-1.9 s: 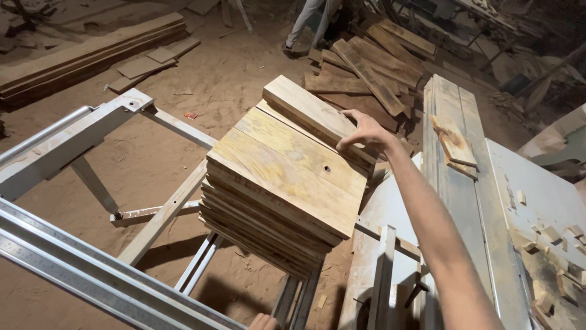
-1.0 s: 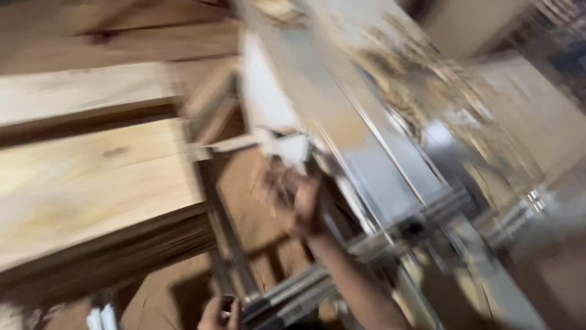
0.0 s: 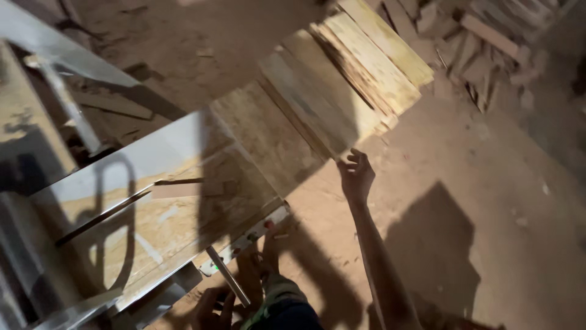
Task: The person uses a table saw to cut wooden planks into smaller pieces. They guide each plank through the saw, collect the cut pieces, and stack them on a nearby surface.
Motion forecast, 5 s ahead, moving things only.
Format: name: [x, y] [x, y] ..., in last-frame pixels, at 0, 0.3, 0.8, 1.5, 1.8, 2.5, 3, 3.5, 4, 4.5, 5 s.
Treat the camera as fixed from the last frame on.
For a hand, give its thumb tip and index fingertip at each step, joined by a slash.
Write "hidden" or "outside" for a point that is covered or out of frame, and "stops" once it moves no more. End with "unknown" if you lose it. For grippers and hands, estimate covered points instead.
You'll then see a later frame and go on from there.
wide light wooden plank: [266, 136] [266, 136] [262, 125] [246, 174] [221, 161] outside outside outside [10, 274] [42, 261] [60, 249]
left hand: [232, 293]/[227, 290] [250, 274]/[245, 272] [251, 223]/[253, 222] [236, 234]/[240, 222] [201, 251]/[202, 238] outside outside outside outside outside outside
right hand: [337, 164]/[347, 156] [318, 170]/[321, 169] [296, 170]/[303, 161] [282, 201]/[283, 191] [256, 198]/[256, 197] outside outside outside outside outside outside

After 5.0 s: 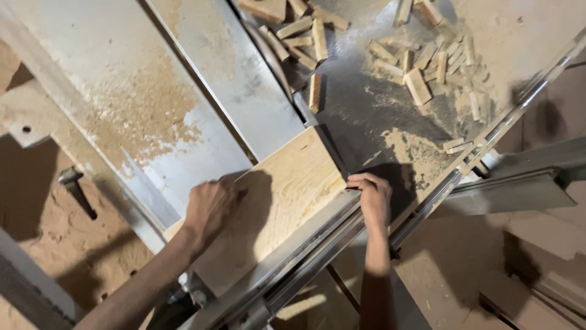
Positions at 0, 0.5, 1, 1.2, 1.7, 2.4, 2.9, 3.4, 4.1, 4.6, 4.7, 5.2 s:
wide light wooden plank: [264, 206] [252, 204] [261, 204] [264, 202] [254, 190] [240, 183] [244, 188] [239, 188] [244, 186] [246, 185] [245, 183] [241, 186]
sliding saw table with metal fence: [206, 124] [206, 124] [206, 124] [206, 124] [206, 124] [180, 108] [185, 120] [177, 100] [196, 93] [192, 93] [189, 90] [182, 89]
left hand: [234, 194]/[223, 200] [170, 249]/[175, 209] [171, 242]/[182, 212] [173, 231]/[185, 216] [238, 177]/[229, 155] [232, 177]/[214, 151] [217, 182]/[213, 170] [230, 179]/[214, 164] [230, 177]/[215, 163] [233, 176]/[217, 161] [233, 176]/[217, 160] [221, 190]/[211, 168]
right hand: [360, 180]/[352, 178] [358, 181]/[349, 179] [359, 182]/[351, 177] [364, 185]/[354, 179] [343, 189]/[340, 182] [246, 250]/[246, 236] [249, 263]/[247, 242] [257, 253]/[252, 236] [260, 250]/[257, 236] [264, 248]/[259, 233] [263, 248]/[259, 233] [294, 168]/[306, 158]

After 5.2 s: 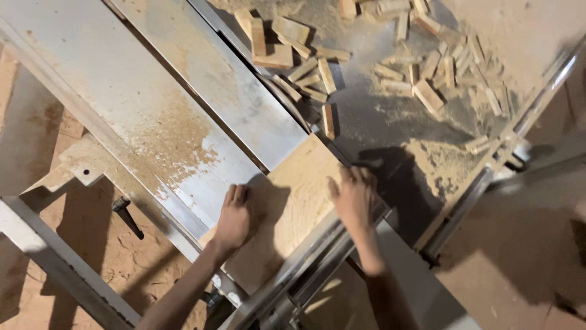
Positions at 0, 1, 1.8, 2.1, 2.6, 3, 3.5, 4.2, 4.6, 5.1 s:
wide light wooden plank: [279, 209] [280, 199] [277, 201] [273, 200] [271, 196] [271, 189] [275, 194] stops
sliding saw table with metal fence: [215, 138] [215, 138] [215, 138] [215, 138] [215, 138] [211, 131] [207, 128] [211, 129] [219, 131] [228, 137]
left hand: [262, 216]/[251, 197] [210, 231]/[226, 209] [213, 241]/[223, 207] [207, 231]/[220, 203] [259, 193]/[259, 180] [274, 183]/[264, 171] [271, 184]/[264, 171] [272, 184]/[261, 169] stops
right hand: [327, 184]/[336, 172] [339, 166]/[350, 157] [337, 169]/[350, 161] [334, 169]/[345, 158] [339, 164]/[343, 164] [275, 240]/[282, 240] [273, 237]/[287, 241] [278, 238]/[291, 243] [283, 240]/[298, 246] [288, 244]/[306, 248]

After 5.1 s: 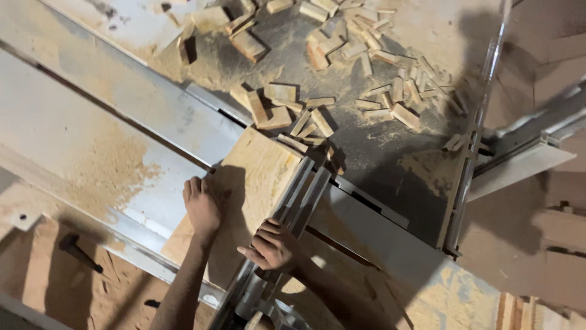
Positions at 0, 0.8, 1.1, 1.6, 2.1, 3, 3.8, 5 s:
wide light wooden plank: [233, 204] [236, 206] [229, 211] [220, 217] [158, 326] [177, 223] [259, 165] [254, 183]
sliding saw table with metal fence: [160, 151] [152, 150] [138, 158] [153, 152] [136, 169] stops
curved metal flip stop: hidden [279, 325] [272, 327] outside outside hidden [184, 294] [184, 294]
left hand: [229, 191]/[211, 179] [232, 192]/[213, 180] [237, 191]/[206, 178] [197, 236]/[167, 233] outside outside/[37, 267] [214, 164]/[211, 163] [212, 199]/[199, 193]
right hand: [241, 249]/[260, 250] [241, 252]/[260, 255] [237, 261]/[250, 258] [285, 271]/[278, 271] [261, 303]/outside [244, 264]/[237, 223] [317, 141]/[338, 127] [307, 146]/[312, 133]

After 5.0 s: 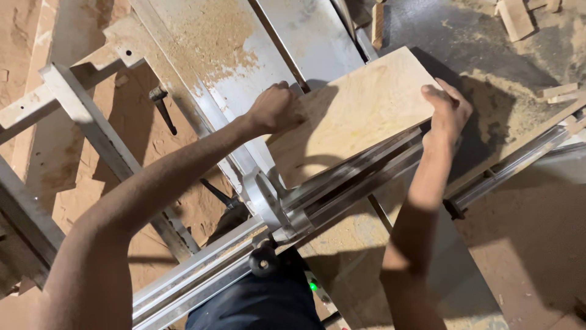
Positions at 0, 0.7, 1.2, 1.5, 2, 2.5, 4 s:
wide light wooden plank: [348, 115] [330, 124] [331, 120] [327, 119] [329, 116] [321, 117] [317, 116]
sliding saw table with metal fence: [266, 55] [266, 55] [266, 55] [266, 55] [266, 55] [267, 0] [256, 15]
left hand: [299, 117]/[288, 107] [296, 129]/[288, 114] [291, 118]/[286, 110] [311, 115]/[302, 90] [316, 112]/[301, 98] [311, 113]/[297, 98] [308, 104]/[295, 86]
right hand: [427, 91]/[436, 79] [411, 88]/[420, 97] [412, 88]/[416, 95] [409, 85]/[415, 94] [381, 94]/[383, 95] [309, 166]/[313, 167] [321, 152]/[326, 156]

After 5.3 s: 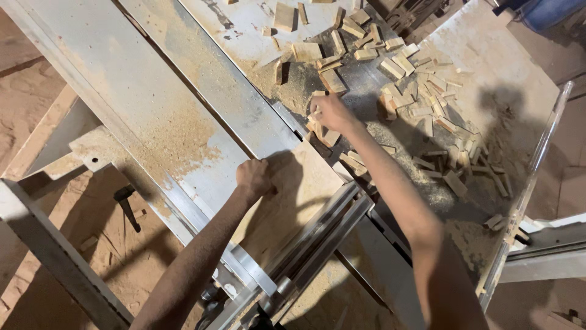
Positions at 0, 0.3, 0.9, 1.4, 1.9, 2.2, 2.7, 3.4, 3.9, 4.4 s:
wide light wooden plank: [286, 204] [287, 204] [287, 203] [286, 203] [287, 205] [286, 206] [281, 207] [277, 202] stops
small wooden offcut stick: [315, 123] [310, 131] [324, 111] [328, 109] [350, 137] [361, 130] [387, 142] [418, 163] [390, 158] [369, 179]
flat wooden offcut block: [327, 136] [327, 136] [327, 121] [328, 115] [330, 110] stops
right hand: [319, 117]/[316, 115] [315, 120]/[311, 116] [327, 105]/[328, 100] [335, 112]/[333, 101] [358, 126]/[356, 125] [372, 124]/[373, 122] [395, 142]/[396, 141] [421, 166]/[422, 164] [399, 158]/[401, 153] [374, 175]/[373, 172]

